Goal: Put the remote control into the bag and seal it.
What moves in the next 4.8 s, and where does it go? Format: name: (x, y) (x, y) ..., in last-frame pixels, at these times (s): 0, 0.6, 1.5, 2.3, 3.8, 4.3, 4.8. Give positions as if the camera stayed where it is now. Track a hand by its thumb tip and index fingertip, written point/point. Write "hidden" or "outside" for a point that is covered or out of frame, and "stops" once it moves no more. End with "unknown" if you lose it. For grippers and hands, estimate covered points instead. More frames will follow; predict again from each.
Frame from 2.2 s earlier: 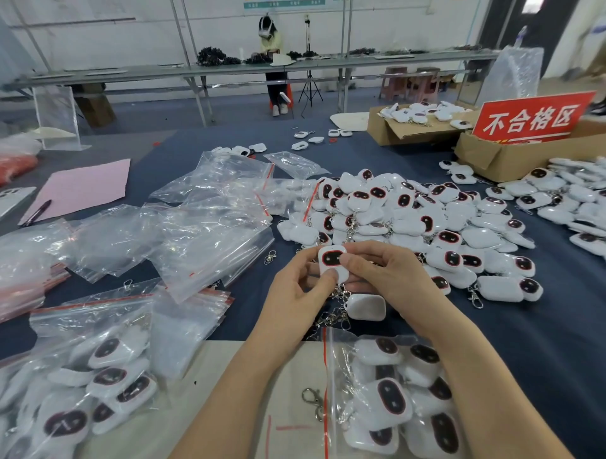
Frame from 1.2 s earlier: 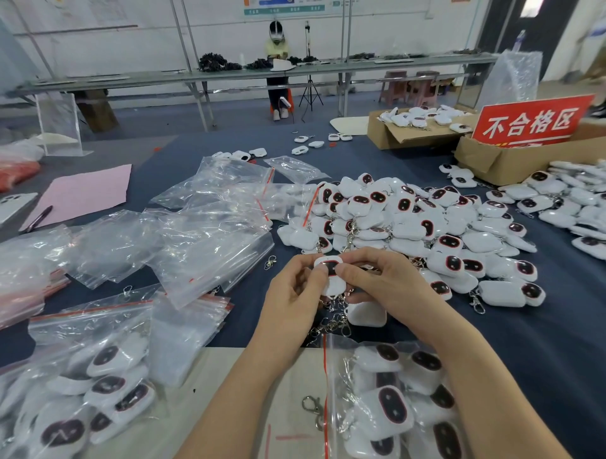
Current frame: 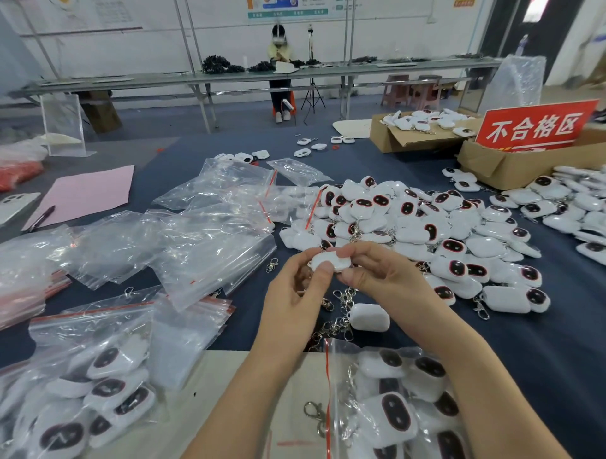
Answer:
left hand: (330, 263)/(330, 249) (327, 269)/(336, 252) (324, 264)/(338, 259) (327, 262)/(338, 261) (320, 261)/(340, 256) (316, 263)/(334, 257) (331, 268)/(334, 255)
right hand: (340, 273)/(336, 256) (334, 274)/(331, 248) (331, 275)/(332, 259) (330, 273)/(335, 262) (337, 264)/(341, 264) (342, 263)/(339, 262) (338, 272)/(346, 265)

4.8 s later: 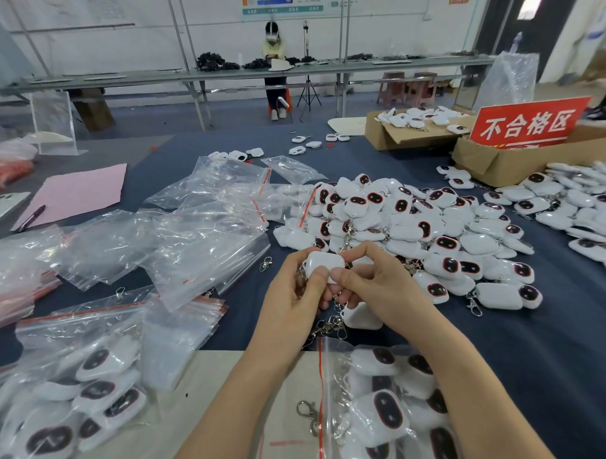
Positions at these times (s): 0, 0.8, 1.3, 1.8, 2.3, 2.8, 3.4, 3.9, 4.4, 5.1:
white keychain remote with dark button panel: (325, 266) (325, 275) (324, 276) (329, 266) (330, 274) (326, 268) (327, 379) (371, 387) (377, 385) (377, 385)
clear red-striped zip bag of remotes: (392, 402) (392, 402) (392, 402) (392, 402) (392, 402) (392, 402) (396, 403) (406, 409) (396, 409) (396, 409)
left hand: (324, 267)/(327, 253) (317, 265)/(330, 268) (303, 260)/(325, 273) (329, 268)/(329, 248) (319, 277)/(323, 262) (314, 270)/(318, 260) (309, 370)/(311, 367) (317, 381)/(329, 408) (278, 311)/(300, 306) (376, 332)/(371, 291)
right hand: (331, 271)/(339, 264) (338, 278)/(343, 273) (341, 270)/(338, 274) (341, 265)/(339, 240) (341, 270)/(335, 263) (344, 262)/(342, 258) (326, 331)/(322, 345) (333, 323)/(327, 341) (365, 269)/(352, 265) (379, 262)/(362, 258)

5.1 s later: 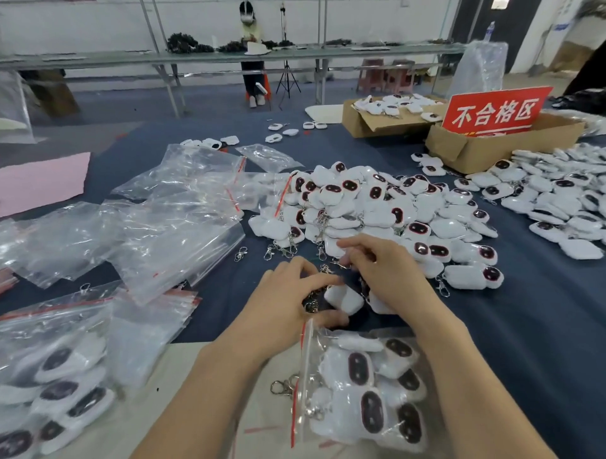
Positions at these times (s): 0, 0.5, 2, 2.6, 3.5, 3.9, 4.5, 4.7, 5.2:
white keychain remote with dark button panel: (344, 298) (310, 261) (313, 265) (315, 265) (313, 260) stops
white keychain remote with dark button panel: (335, 248) (342, 283) stops
left hand: (349, 316)/(345, 277) (298, 248)/(312, 269) (308, 257)/(316, 264) (308, 258)/(317, 261) (314, 269)/(319, 252) (314, 268)/(319, 252) (310, 258)/(318, 250) (313, 259)/(320, 253) (313, 266)/(322, 255)
right hand: (352, 248)/(336, 245) (323, 254)/(315, 243) (319, 254)/(316, 251) (319, 254)/(316, 249) (320, 254)/(316, 244) (316, 263)/(317, 249) (326, 252)/(320, 244) stops

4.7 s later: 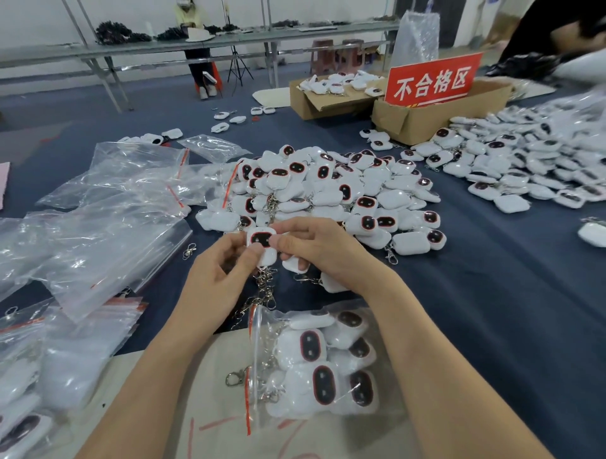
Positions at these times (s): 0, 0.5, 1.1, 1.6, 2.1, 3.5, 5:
white keychain remote with dark button panel: (261, 245) (261, 244) (262, 236) (263, 242) (259, 245) (239, 230) (249, 355)
left hand: (259, 244)/(266, 238) (261, 252)/(267, 239) (263, 243)/(259, 213) (267, 253)/(260, 221) (251, 244)/(259, 233) (225, 217)/(259, 229) (228, 355)/(229, 366)
right hand: (272, 241)/(269, 234) (272, 239)/(266, 231) (267, 247)/(261, 220) (268, 240)/(263, 232) (263, 241)/(261, 239) (253, 239)/(235, 218) (340, 269)/(319, 265)

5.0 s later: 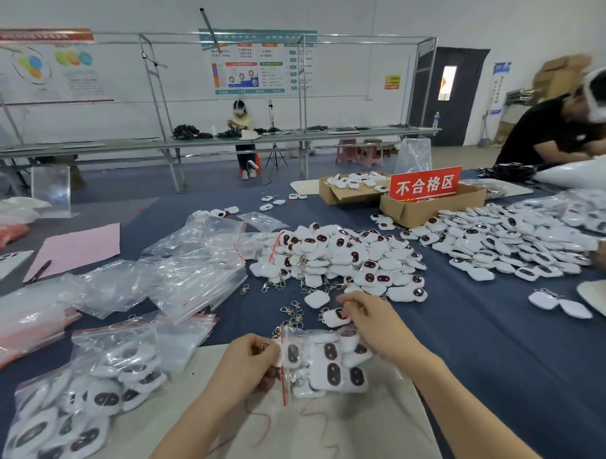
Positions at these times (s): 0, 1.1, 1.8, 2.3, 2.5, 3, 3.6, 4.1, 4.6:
white keychain remote with dark button panel: (325, 352) (325, 352) (336, 355) (339, 353) stops
white keychain remote with dark button panel: (286, 354) (282, 352) (306, 353) (287, 351) (307, 350) (315, 355) stops
white keychain remote with dark button panel: (317, 299) (317, 299) (317, 299) (317, 299) (317, 299) (317, 299) (313, 301) (292, 282) (296, 289)
left hand: (273, 351)/(274, 357) (272, 345)/(271, 351) (296, 341)/(290, 351) (276, 344)/(270, 353) (290, 345)/(291, 350) (262, 343)/(280, 343) (296, 296)/(302, 296) (284, 282)/(289, 272) (290, 283)/(296, 281)
right hand: (347, 302)/(334, 299) (345, 330)/(338, 320) (341, 323)/(328, 330) (345, 315)/(335, 322) (345, 316)/(333, 323) (340, 296)/(328, 298) (311, 303)/(308, 287) (298, 290)/(300, 284) (299, 284)/(299, 285)

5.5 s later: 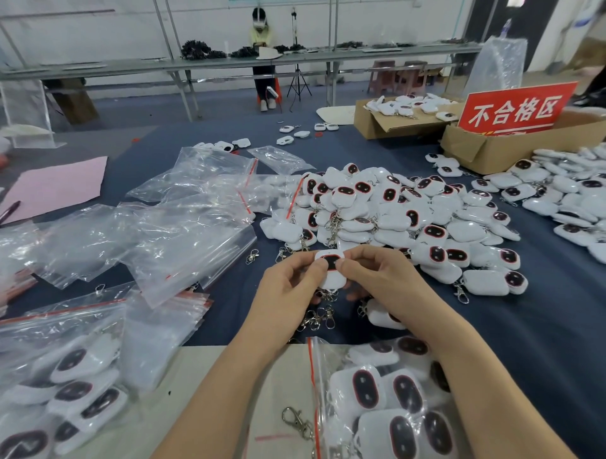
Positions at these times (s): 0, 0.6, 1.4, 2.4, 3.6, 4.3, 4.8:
left hand: (322, 259)/(333, 257) (329, 273)/(338, 249) (324, 271)/(328, 253) (334, 266)/(331, 236) (328, 260)/(337, 237) (330, 256)/(345, 243) (328, 258)/(344, 242)
right hand: (336, 262)/(337, 269) (337, 260)/(331, 264) (332, 262)/(329, 255) (338, 263)/(323, 240) (337, 251)/(321, 241) (338, 259)/(337, 258) (339, 257)/(339, 256)

